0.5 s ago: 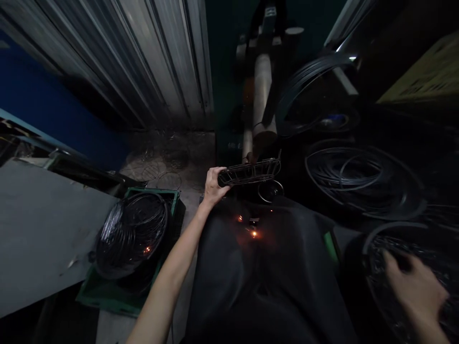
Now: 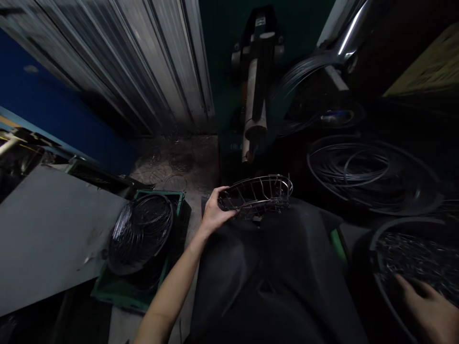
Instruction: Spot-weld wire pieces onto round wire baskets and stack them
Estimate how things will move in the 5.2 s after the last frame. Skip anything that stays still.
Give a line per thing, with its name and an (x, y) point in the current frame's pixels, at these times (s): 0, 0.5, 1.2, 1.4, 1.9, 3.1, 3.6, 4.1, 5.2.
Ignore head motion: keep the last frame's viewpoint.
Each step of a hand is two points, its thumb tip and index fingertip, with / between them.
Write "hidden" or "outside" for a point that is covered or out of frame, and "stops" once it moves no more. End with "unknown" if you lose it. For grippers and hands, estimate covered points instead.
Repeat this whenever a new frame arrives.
round wire basket: (255, 194) (255, 203) (265, 206) (265, 209) (254, 189) (251, 167) (252, 166) (253, 170) (263, 205)
short wire piece: hidden hidden (309, 226) (269, 207) (257, 189) (249, 168) (250, 167) hidden hidden
left hand: (236, 210)/(228, 189) (234, 212)/(225, 191) (249, 220)/(246, 191) (247, 216)/(250, 193) (238, 201)/(250, 182) (235, 179)/(243, 164) (235, 177)/(243, 163) (235, 181)/(220, 163) (243, 214)/(235, 192)

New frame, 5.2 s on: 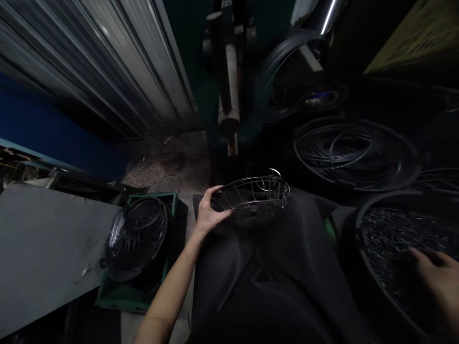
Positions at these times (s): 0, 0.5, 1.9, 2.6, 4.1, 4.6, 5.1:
round wire basket: (250, 198) (244, 195) (234, 169) (236, 162) hidden (255, 202) (246, 203)
short wire piece: hidden (355, 224) (234, 170) (235, 166) hidden hidden hidden
left hand: (231, 209)/(222, 188) (230, 206)/(223, 186) (219, 183)/(226, 165) (222, 176)/(228, 160) unknown

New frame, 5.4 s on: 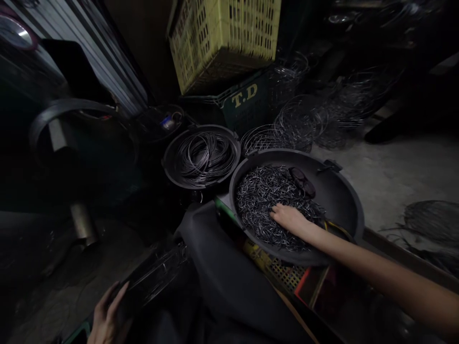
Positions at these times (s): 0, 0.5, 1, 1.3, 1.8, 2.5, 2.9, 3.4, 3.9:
round wire basket: (152, 279) (144, 277) (133, 276) (125, 274) (98, 298) (83, 298) (72, 289) (73, 281) (74, 275)
short wire piece: hidden hidden (199, 244) (128, 285) (91, 303) (80, 300) (71, 296) (73, 287) (73, 282)
right hand: (277, 215)/(275, 218) (289, 210)/(283, 211) (208, 246)/(208, 245) (119, 305)/(144, 283) (82, 317)/(106, 298) (78, 311)/(93, 297) (71, 305)/(84, 295) (73, 297)/(86, 287) (73, 292)/(85, 282)

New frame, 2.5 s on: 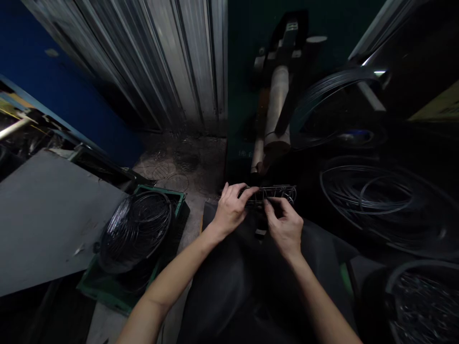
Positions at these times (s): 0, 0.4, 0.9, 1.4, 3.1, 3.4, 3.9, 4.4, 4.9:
round wire basket: (264, 196) (262, 185) (262, 180) (263, 177) (266, 229) (274, 230) (272, 209) (262, 200) (260, 188)
short wire piece: (264, 196) (263, 188) (262, 184) (262, 181) hidden hidden hidden hidden hidden
short wire piece: hidden hidden hidden hidden hidden hidden (299, 227) (262, 201) (260, 190)
left hand: (241, 204)/(256, 188) (242, 197)/(255, 182) (243, 192)/(255, 178) (245, 189)/(255, 176) (253, 232)/(260, 210) (259, 233)/(268, 213) (258, 218)/(261, 199) (250, 210)/(255, 192) (249, 200)/(253, 183)
right hand: (266, 202)/(265, 201) (264, 195)/(264, 195) (263, 190)/(263, 191) (263, 187)/(263, 187) unknown

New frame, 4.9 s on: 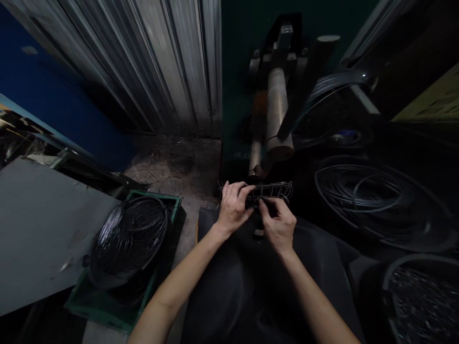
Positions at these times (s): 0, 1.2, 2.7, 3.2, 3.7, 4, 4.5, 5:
round wire basket: (260, 193) (260, 184) (265, 224) (272, 242) (271, 239) (270, 236) (263, 217) (259, 198)
short wire piece: hidden hidden hidden hidden (307, 262) (278, 236) (270, 216) (261, 198)
left hand: (249, 205)/(253, 187) (250, 195)/(253, 179) (241, 233)/(243, 211) (260, 253)/(257, 217) (257, 244)/(272, 223) (249, 236)/(266, 222) (248, 222)/(261, 206) (243, 205)/(255, 191)
right hand: (261, 202)/(261, 201) (261, 192)/(261, 192) (411, 327)/outside (384, 305)/(381, 290) (311, 267)/(311, 265) (280, 242)/(283, 244) (271, 220)/(273, 223) (262, 204)/(262, 204)

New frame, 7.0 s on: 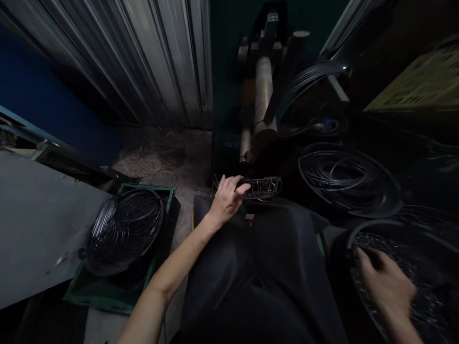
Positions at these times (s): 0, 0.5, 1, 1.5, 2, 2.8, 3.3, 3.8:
round wire basket: (250, 188) (260, 219) (259, 217) (257, 210) (255, 195) (251, 173) (251, 169) (250, 168)
short wire piece: hidden hidden hidden (300, 235) (258, 192) (250, 176) (250, 172) (250, 170)
left hand: (238, 196)/(248, 184) (244, 228)/(242, 204) (239, 224)/(239, 203) (251, 215)/(256, 198) (248, 205)/(250, 188) (242, 184)/(243, 169) (244, 178)/(243, 164) (244, 176)/(244, 163)
right hand: (356, 247)/(355, 252) (362, 288)/(370, 298) (392, 277)/(414, 295) (301, 237)/(300, 237) (258, 196)/(259, 196) (251, 180)/(251, 180) (251, 176)/(251, 176) (250, 174)/(251, 174)

